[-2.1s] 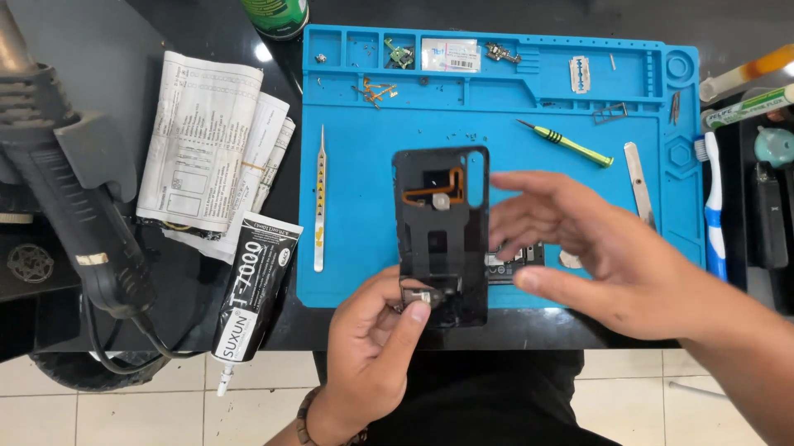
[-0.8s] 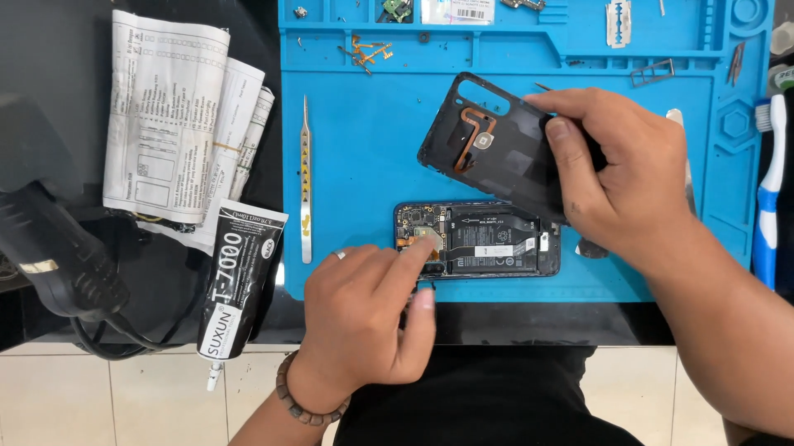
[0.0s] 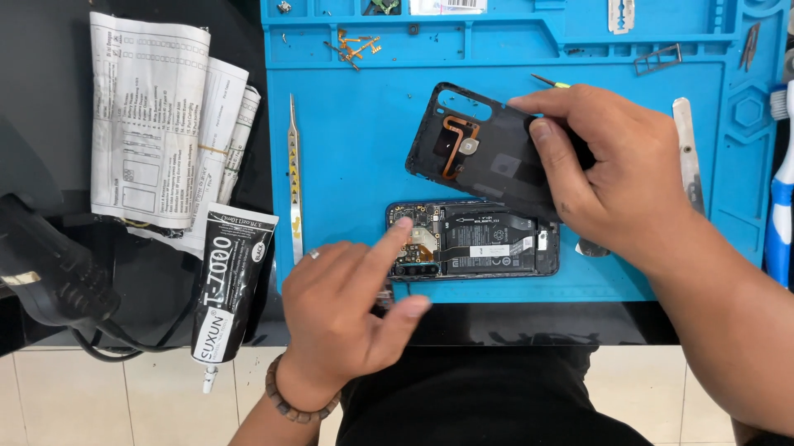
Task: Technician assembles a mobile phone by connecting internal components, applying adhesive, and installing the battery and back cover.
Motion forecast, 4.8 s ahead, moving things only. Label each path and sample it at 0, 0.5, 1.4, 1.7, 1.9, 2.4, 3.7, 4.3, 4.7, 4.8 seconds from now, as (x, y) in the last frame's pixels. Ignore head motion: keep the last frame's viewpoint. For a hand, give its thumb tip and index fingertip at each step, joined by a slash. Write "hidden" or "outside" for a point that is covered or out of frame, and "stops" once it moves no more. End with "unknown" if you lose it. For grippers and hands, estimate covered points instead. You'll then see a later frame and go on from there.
black phone back cover: (490, 152) (482, 162) (518, 123) (508, 128) (502, 133) (510, 121) (565, 88) stops
small black motherboard cover plate: (392, 295) (347, 274) (357, 286) (359, 276) (356, 264) (364, 242) (386, 268) (422, 235) (409, 249) (406, 249)
left hand: (421, 297)/(410, 226) (328, 269)/(349, 217) (326, 270)/(364, 238) (328, 265)/(365, 238) (335, 255)/(360, 227) (336, 242)/(341, 219) (385, 285)/(337, 251) (358, 308)/(346, 283) (377, 291)/(378, 288) (379, 289)/(380, 289)
right hand: (546, 124)/(519, 104) (535, 131)/(512, 114) (587, 89)/(561, 79) (578, 95)/(554, 85) (564, 102)/(544, 94) (575, 88)/(553, 75) (493, 203)/(471, 155) (447, 221)/(417, 195) (423, 230)/(411, 214) (421, 229)/(406, 214)

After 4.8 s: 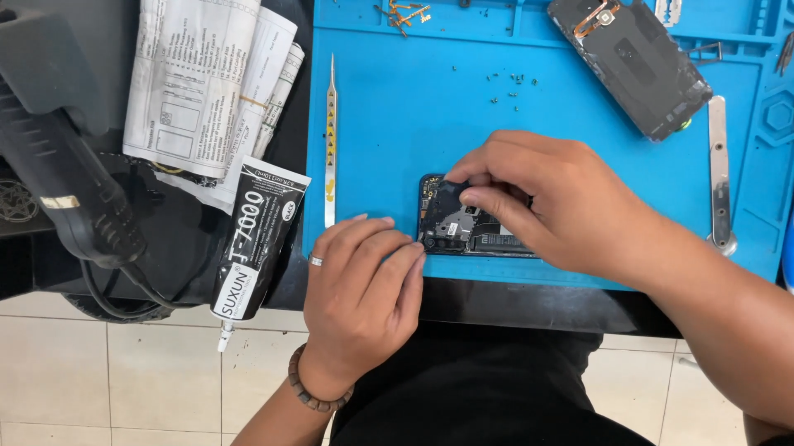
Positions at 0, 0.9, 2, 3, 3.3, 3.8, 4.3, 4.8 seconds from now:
left hand: (420, 252)/(420, 254) (434, 261)/(429, 258) (451, 271)/(433, 259) (446, 289)/(427, 259) (446, 280)/(426, 256) (447, 276)/(426, 242) (453, 268)/(429, 231) (460, 266)/(432, 224)
right hand: (467, 196)/(452, 180) (457, 220)/(449, 179) (452, 222)/(447, 175) stops

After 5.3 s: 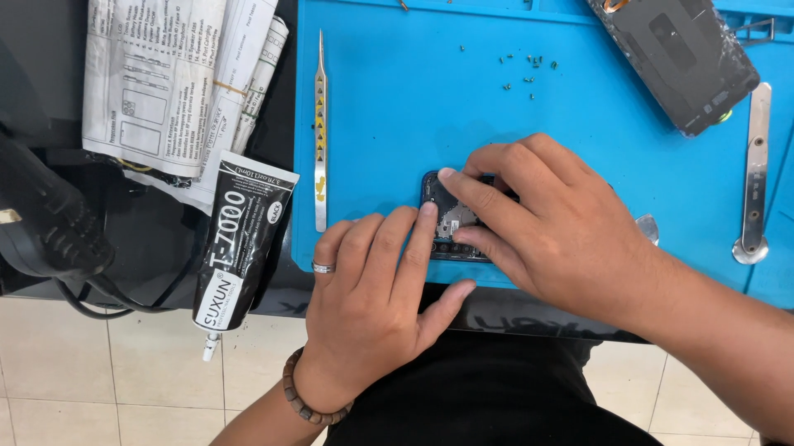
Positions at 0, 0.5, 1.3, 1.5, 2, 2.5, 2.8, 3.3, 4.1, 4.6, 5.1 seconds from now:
left hand: (472, 282)/(430, 209) (482, 285)/(436, 193) (485, 275)/(433, 192) (486, 270)/(434, 191) (483, 274)/(450, 196) (490, 283)/(481, 245) (498, 287)/(479, 235) (489, 284)/(455, 236) (454, 296)/(448, 270) (457, 284)/(448, 266) (463, 297)/(445, 270)
right hand: (452, 231)/(448, 174) (455, 235)/(446, 177) (494, 209)/(480, 180) (490, 202)/(479, 183) (491, 220)/(483, 191) (503, 209)/(481, 188) (493, 210)/(475, 181) (477, 202)/(449, 172) (488, 283)/(485, 269) (483, 276)/(475, 264) (492, 280)/(482, 267)

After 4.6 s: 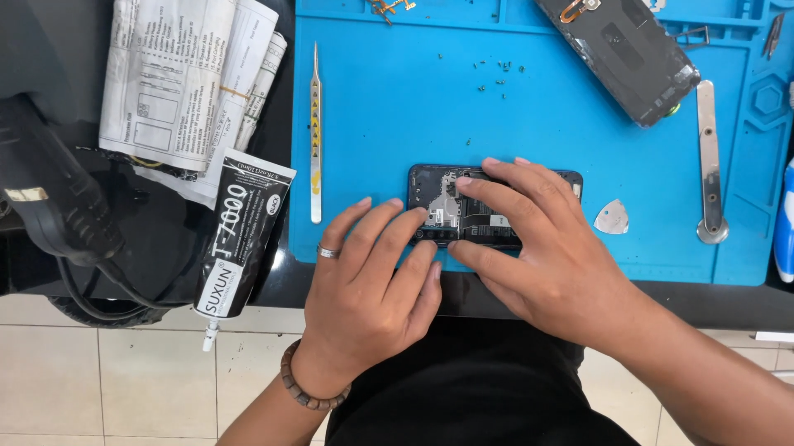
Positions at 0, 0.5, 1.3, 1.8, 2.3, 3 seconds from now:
black phone back cover: (618, 46) (618, 46) (618, 46) outside outside outside
left hand: (438, 260)/(431, 248) (443, 270)/(428, 250) (447, 271)/(428, 245) (446, 274)/(426, 242) stops
right hand: (463, 257)/(456, 246) (471, 258)/(462, 248) (618, 127)/outside (685, 23)/outside (657, 54)/(685, 10) (683, 81)/(616, 41)

